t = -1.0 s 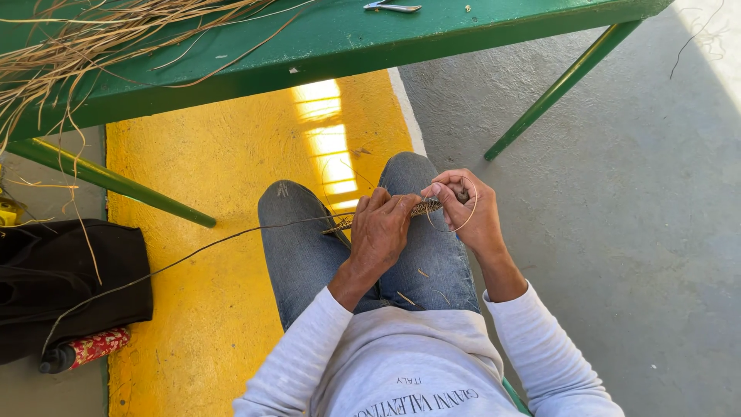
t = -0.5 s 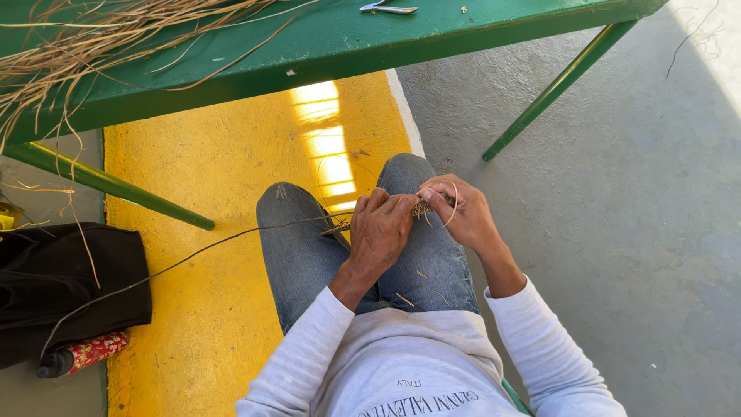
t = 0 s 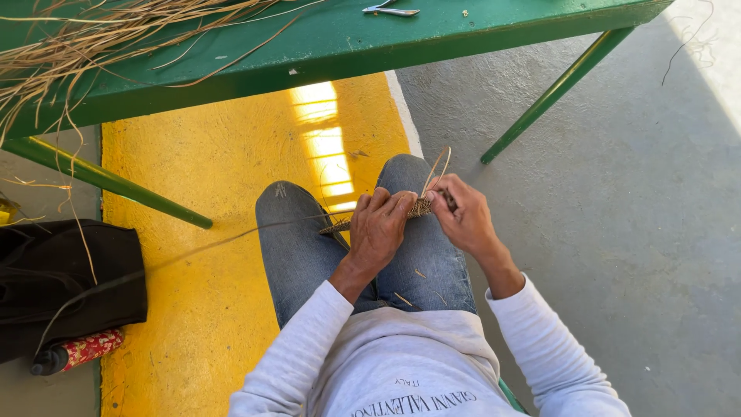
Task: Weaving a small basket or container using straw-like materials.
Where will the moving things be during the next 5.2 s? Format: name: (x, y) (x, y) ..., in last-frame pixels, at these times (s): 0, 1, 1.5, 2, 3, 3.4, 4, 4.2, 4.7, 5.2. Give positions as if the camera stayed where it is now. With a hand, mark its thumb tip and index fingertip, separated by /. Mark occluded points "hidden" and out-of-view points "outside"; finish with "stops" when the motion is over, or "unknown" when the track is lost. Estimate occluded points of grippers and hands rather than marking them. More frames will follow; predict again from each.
pale straw weaving strand: (447, 153) (434, 154) (481, 212) (439, 218) (448, 193) (440, 167) (422, 180) (421, 186) (461, 219) (441, 195)
awl with blue end: (449, 202) (451, 219) (561, 231) (472, 192) (453, 192) (455, 203) (460, 223) (465, 217) (535, 231) (444, 189)
right hand: (430, 194)/(431, 188) (431, 206)/(433, 203) (532, 199)/(541, 195) (452, 175)/(445, 164) (423, 186)/(420, 190) (422, 216)/(424, 208) (431, 205)/(434, 201) (446, 197)/(449, 191) (513, 199)/(529, 193) (422, 181)/(419, 174)

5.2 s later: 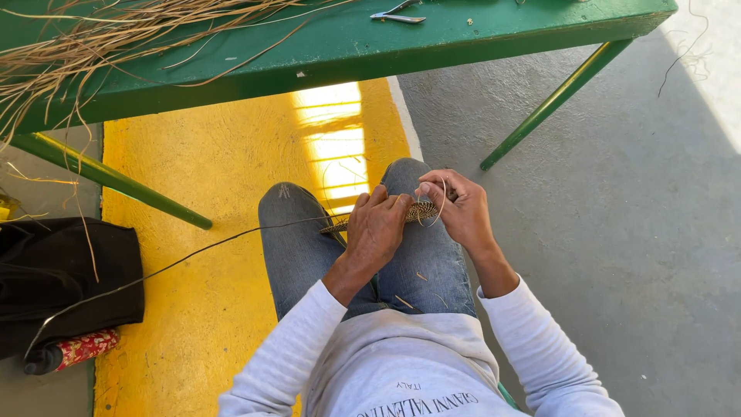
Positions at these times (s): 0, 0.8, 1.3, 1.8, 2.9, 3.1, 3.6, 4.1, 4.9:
pale straw weaving strand: (443, 199) (448, 195) (445, 187) (441, 170) (487, 200) (450, 200) (455, 202) (445, 211) (445, 193)
awl with blue end: (447, 193) (450, 197) (450, 195) (438, 231) (532, 212) (474, 221) (457, 198) (448, 202) (455, 212)
left hand: (407, 213)/(409, 202) (414, 209)/(414, 198) (410, 207)/(424, 188) (415, 211)/(417, 196) (413, 216)/(414, 204) (408, 218)/(408, 208) (411, 221)/(413, 211) (411, 220)/(412, 209) (415, 216)/(417, 206)
right hand: (424, 185)/(422, 178) (430, 188)/(424, 192) (429, 184)/(422, 191) (418, 221)/(427, 210) (511, 172)/(525, 166) (465, 173)/(457, 161) (434, 187)/(432, 183) (426, 198)/(425, 194) (432, 214)/(428, 206)

